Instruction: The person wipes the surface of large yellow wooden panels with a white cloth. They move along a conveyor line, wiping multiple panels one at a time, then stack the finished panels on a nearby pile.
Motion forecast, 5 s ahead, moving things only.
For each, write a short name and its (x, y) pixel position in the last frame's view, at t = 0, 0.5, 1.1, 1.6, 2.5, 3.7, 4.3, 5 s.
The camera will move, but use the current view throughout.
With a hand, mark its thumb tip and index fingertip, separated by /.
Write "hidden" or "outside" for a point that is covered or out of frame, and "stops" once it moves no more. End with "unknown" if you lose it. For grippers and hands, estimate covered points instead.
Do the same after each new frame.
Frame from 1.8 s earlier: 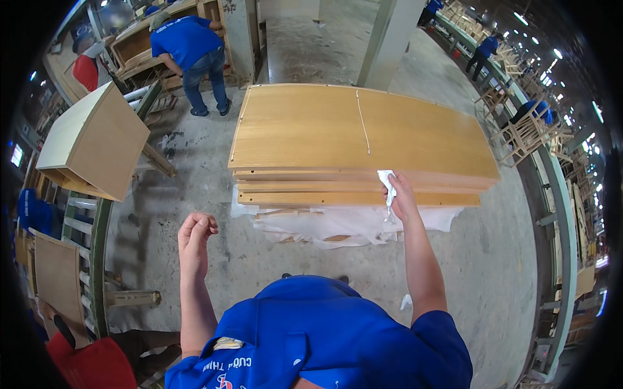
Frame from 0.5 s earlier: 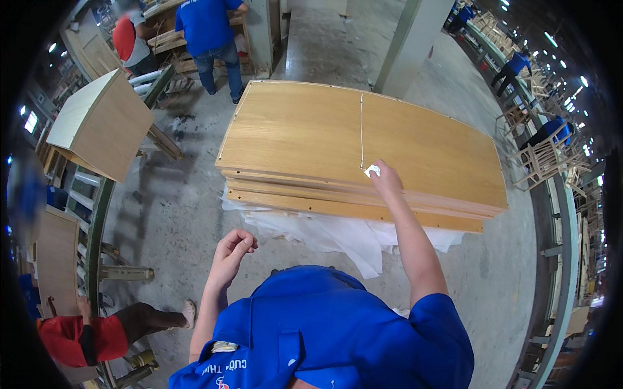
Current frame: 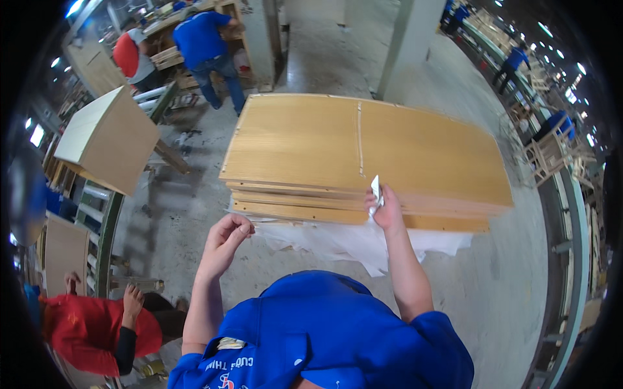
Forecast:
small white cloth-like glue bag: (377, 191) (359, 174) (507, 295) (523, 334) outside (457, 270) (407, 339) (392, 332)
left hand: (244, 226)/(247, 229) (123, 354)/(123, 348) (180, 335)/(182, 325) (202, 353)/(207, 340) outside (442, 310)/(444, 293) (400, 347)/(402, 352) (395, 346)/(397, 335)
right hand: (382, 183)/(370, 184) (364, 182)/(356, 183) (602, 243)/(581, 206) unknown

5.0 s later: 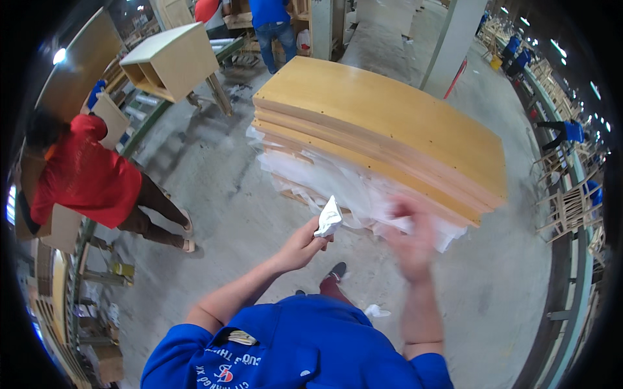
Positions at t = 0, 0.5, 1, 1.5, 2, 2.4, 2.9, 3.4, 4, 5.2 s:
small white cloth-like glue bag: (329, 218) (329, 157) (348, 132) (405, 141) (371, 147) (382, 143) (388, 140) (391, 144) (394, 142) (362, 135)
left hand: (327, 238)/(334, 227) (336, 175)/(341, 157) (354, 153)/(359, 137) (390, 150)/(394, 129) (363, 164)/(358, 163) (377, 155)/(380, 153) (382, 156)/(379, 152) (383, 161)/(383, 160) (388, 153)/(396, 161) (357, 150)/(357, 145)

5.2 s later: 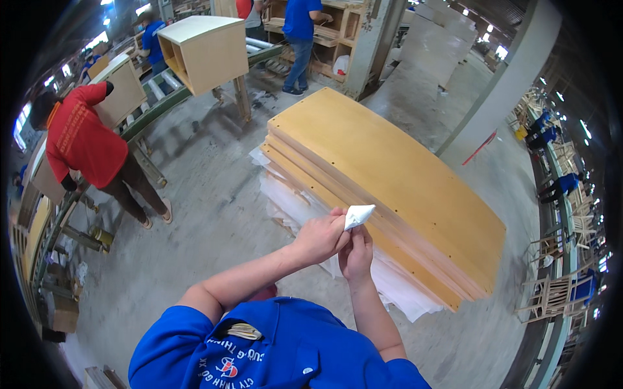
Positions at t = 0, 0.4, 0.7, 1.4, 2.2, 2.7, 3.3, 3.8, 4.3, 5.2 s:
small white cloth-like glue bag: (357, 216) (311, 181) (283, 147) (309, 109) (327, 96) (332, 93) (333, 94) (333, 94) (321, 100) (311, 106)
left hand: (347, 232)/(349, 225) (307, 192)/(310, 199) (277, 153)/(284, 166) (221, 215)/(221, 223) (227, 234)/(229, 241) (232, 242)/(234, 249) (231, 236)/(234, 244) (230, 235)/(233, 244) (230, 235)/(234, 242) (232, 240)/(237, 247)
right hand: (357, 224)/(343, 214) (316, 187)/(303, 180) (282, 154)/(278, 144) (313, 111)/(311, 108) (328, 95)/(326, 96) (331, 89)/(334, 90) (332, 89)/(336, 91) (333, 89)/(336, 92) (321, 96)/(322, 99) (311, 102)/(312, 104)

